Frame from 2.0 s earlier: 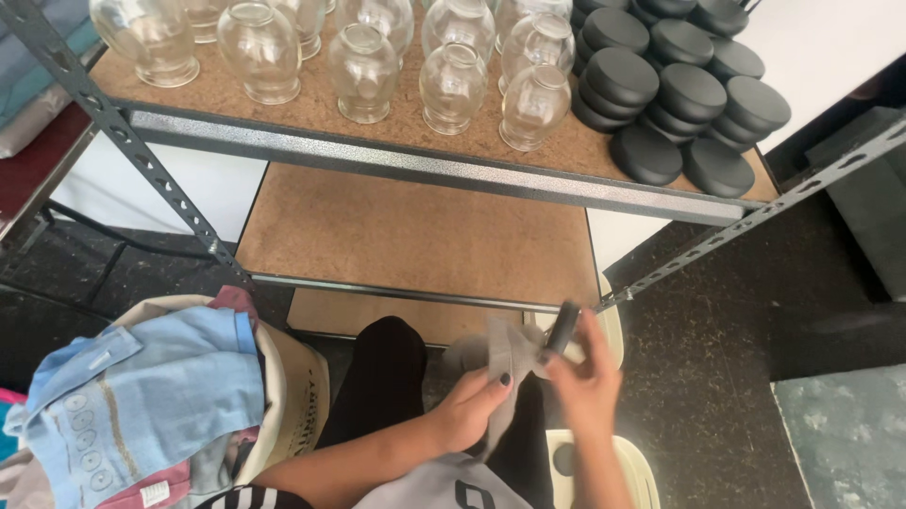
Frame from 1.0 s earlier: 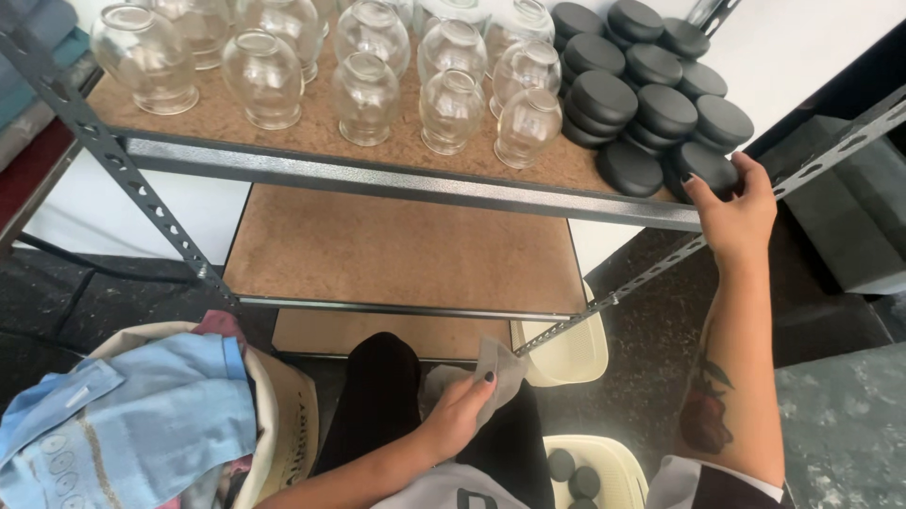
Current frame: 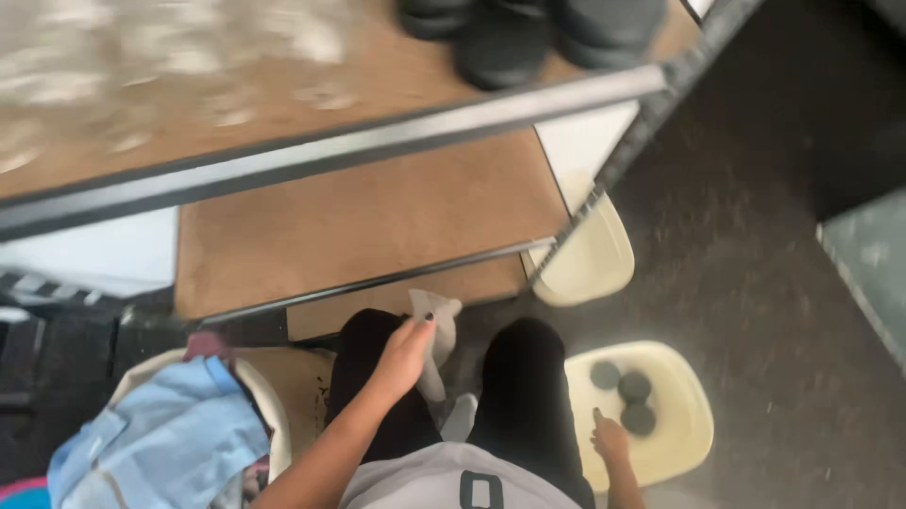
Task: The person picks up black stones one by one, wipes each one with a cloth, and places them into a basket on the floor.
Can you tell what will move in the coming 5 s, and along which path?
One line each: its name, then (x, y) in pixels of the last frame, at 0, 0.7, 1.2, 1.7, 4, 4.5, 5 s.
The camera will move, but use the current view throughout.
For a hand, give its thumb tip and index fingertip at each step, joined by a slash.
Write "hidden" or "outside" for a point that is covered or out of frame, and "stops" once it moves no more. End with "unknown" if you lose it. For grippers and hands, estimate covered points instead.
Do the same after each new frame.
grey cloth: (437, 331) (545, 304) (627, 349) (618, 319) (497, 263) (443, 401) (453, 460)
round black stone: hidden (637, 402) (637, 402) (637, 408) hidden (426, 360) (430, 369)
left hand: (429, 318)/(445, 330) (533, 328)/(534, 313) (571, 349)/(578, 337) (611, 335)/(614, 336) (505, 276)/(500, 248) (409, 354)/(443, 343) (386, 363)/(452, 351)
right hand: (595, 407)/(592, 433) (585, 454)/(584, 460) (631, 414)/(648, 415) (624, 388)/(656, 418) (570, 304)/(571, 312) (527, 320)/(524, 316) (430, 390)/(421, 315)

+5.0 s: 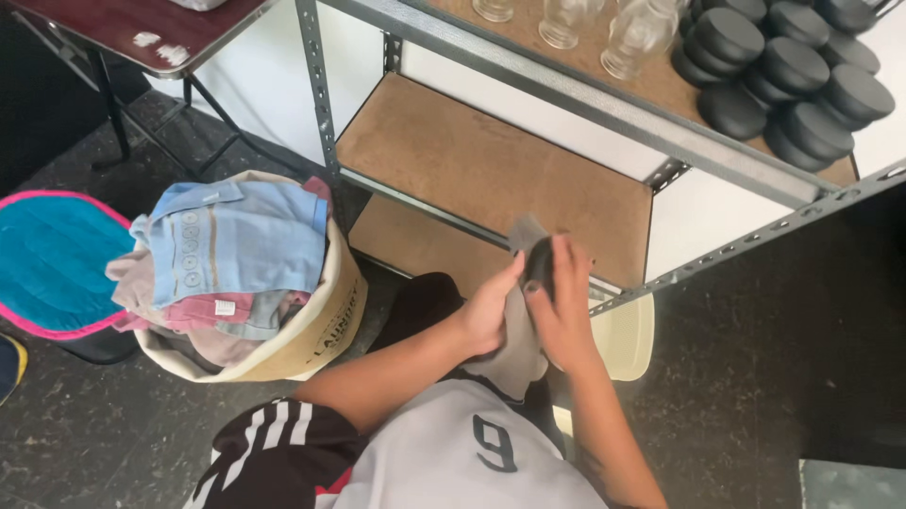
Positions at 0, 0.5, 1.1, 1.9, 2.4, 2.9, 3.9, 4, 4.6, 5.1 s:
grey cloth: (518, 332) (518, 270) (555, 256) (532, 251) (529, 260) (528, 267) (523, 271) (522, 283) (528, 267) (531, 282)
round black stone: (539, 269) (567, 248) (589, 257) (576, 272) (578, 282) (572, 289) (562, 291) (577, 282) (589, 277) (565, 278)
left hand: (527, 240)/(566, 264) (543, 237)/(576, 237) (584, 242)/(607, 246) (567, 259)/(587, 262) (566, 261)/(589, 261) (559, 265)/(584, 262) (553, 261)/(571, 265) (554, 266)/(574, 262) (576, 293)/(598, 250) (527, 225)/(585, 243)
right hand: (532, 280)/(557, 233) (559, 269)/(583, 226) (589, 264)/(597, 242) (583, 286)/(594, 248) (584, 297)/(597, 253) (581, 305)/(594, 259) (569, 300)/(576, 258) (580, 286)/(592, 250) (581, 303)/(592, 262) (569, 271)/(588, 249)

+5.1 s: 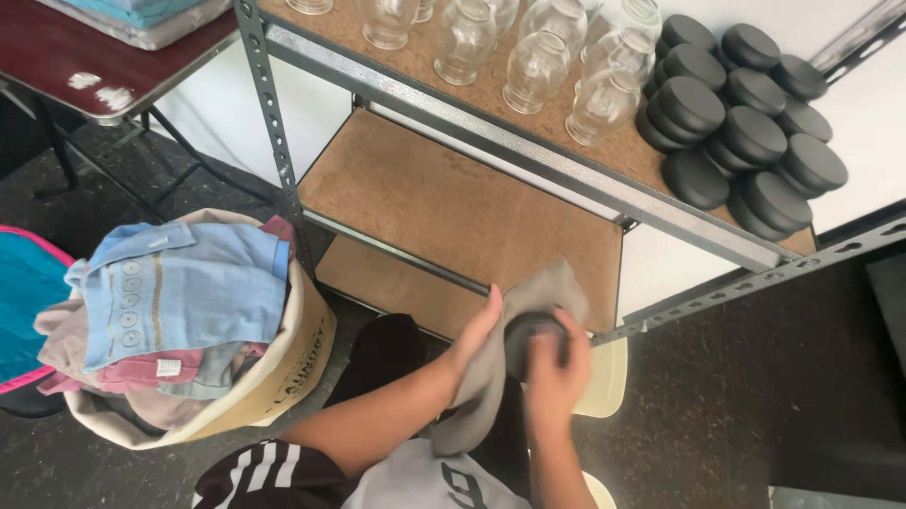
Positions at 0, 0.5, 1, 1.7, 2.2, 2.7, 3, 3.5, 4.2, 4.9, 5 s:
grey cloth: (498, 346) (496, 344) (506, 329) (526, 356) (524, 354) (513, 366) (508, 343) (509, 338) (499, 356) (502, 349) (496, 343)
round black stone: (534, 345) (552, 318) (558, 330) hidden hidden (574, 355) (535, 390) (532, 399) (552, 383) (530, 392) (528, 393)
left hand: (495, 285)/(554, 305) (541, 326)/(564, 320) (531, 326)/(556, 307) (564, 394)/(582, 365) (559, 395)/(583, 364) (544, 369)/(574, 348) (529, 338)/(559, 335) (529, 349)/(562, 350) (516, 351)/(542, 364) stops
right hand: (538, 336)/(557, 313) (543, 336)/(562, 287) (553, 351)/(568, 298) (567, 379)/(575, 327) (559, 373)/(564, 319) (568, 371)/(589, 324) (533, 426)/(552, 350) (546, 426)/(552, 352) (558, 413)/(572, 349) (546, 393)/(543, 351) (537, 418)/(545, 356)

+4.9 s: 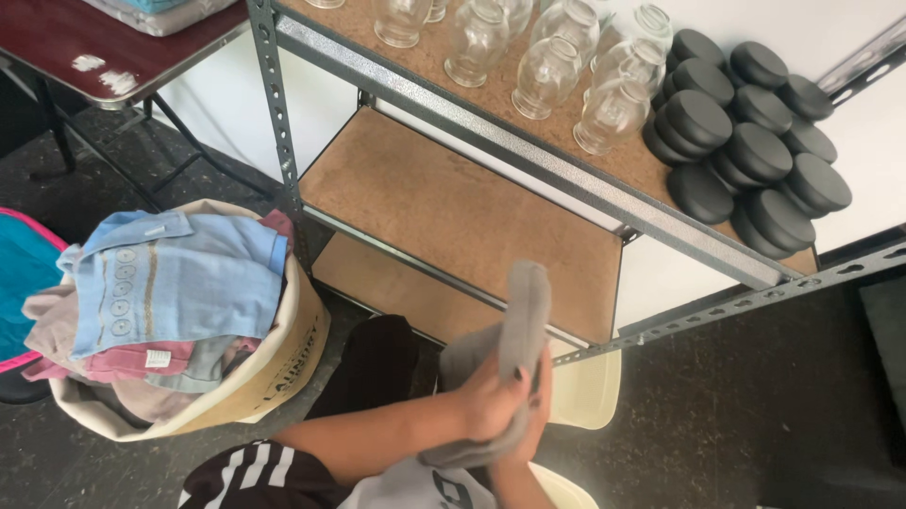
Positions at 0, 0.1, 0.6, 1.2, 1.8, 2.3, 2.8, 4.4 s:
grey cloth: (503, 351) (498, 345) (481, 351) (601, 266) (594, 246) (610, 239) (610, 232) hidden
round black stone: (530, 396) (527, 397) (520, 365) (689, 250) (702, 164) (712, 166) (718, 166) hidden
left hand: (519, 354)/(539, 368) (518, 359)/(542, 362) (513, 328)/(526, 339) (644, 213)/(659, 198) (635, 188)/(647, 187) (628, 189)/(648, 185) (617, 193)/(643, 181) unknown
right hand: (544, 398)/(543, 355) (536, 422)/(545, 360) (517, 389)/(517, 341) (663, 254)/(712, 225) (673, 162)/(714, 144) (719, 188)/(722, 163) (775, 349)/(772, 326) outside

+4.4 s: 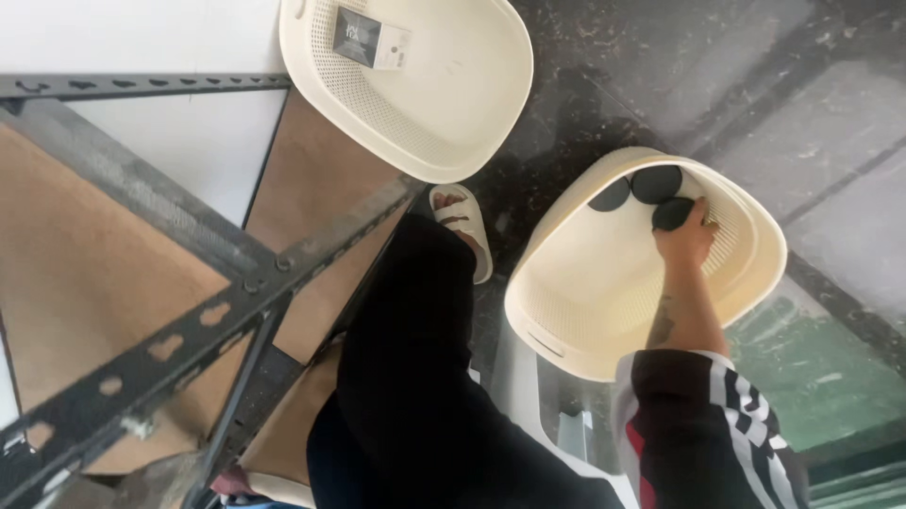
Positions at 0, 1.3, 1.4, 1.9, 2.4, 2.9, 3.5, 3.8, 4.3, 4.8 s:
round black stone: (672, 215) (583, 361) (537, 402) outside hidden hidden outside outside outside outside
right hand: (652, 228)/(703, 197) (585, 377)/(562, 320) (546, 427)/(515, 351) outside outside outside outside outside outside outside

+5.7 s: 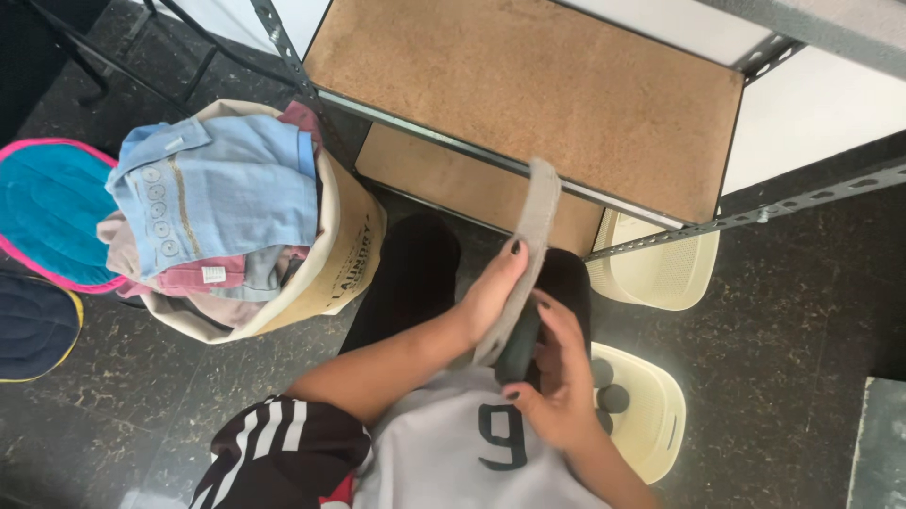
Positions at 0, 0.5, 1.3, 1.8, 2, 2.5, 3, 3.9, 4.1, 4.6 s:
grey cloth: (525, 262) (524, 252) (544, 284) (561, 249) (533, 264) (527, 256) (530, 278) (527, 265) (529, 281) (539, 284)
round black stone: (518, 341) (519, 342) (580, 307) (543, 310) (553, 297) (561, 309) (569, 319) (543, 338) (573, 331) (576, 343)
left hand: (524, 248)/(554, 251) (526, 253)/(549, 255) (550, 253)/(582, 259) (537, 245)/(577, 257) (534, 243)/(580, 254) (545, 275)/(585, 264) (550, 285)/(596, 254) (540, 282)/(578, 240) (556, 309)/(603, 258) (563, 318)/(609, 262)
right hand: (516, 390)/(544, 307) (512, 387)/(540, 306) (536, 342)/(631, 308) (508, 347)/(580, 291) (519, 331)/(590, 270) (528, 357)/(593, 284) (539, 367)/(603, 287) (523, 389)/(583, 309) (552, 357)/(592, 281) (548, 369)/(586, 291)

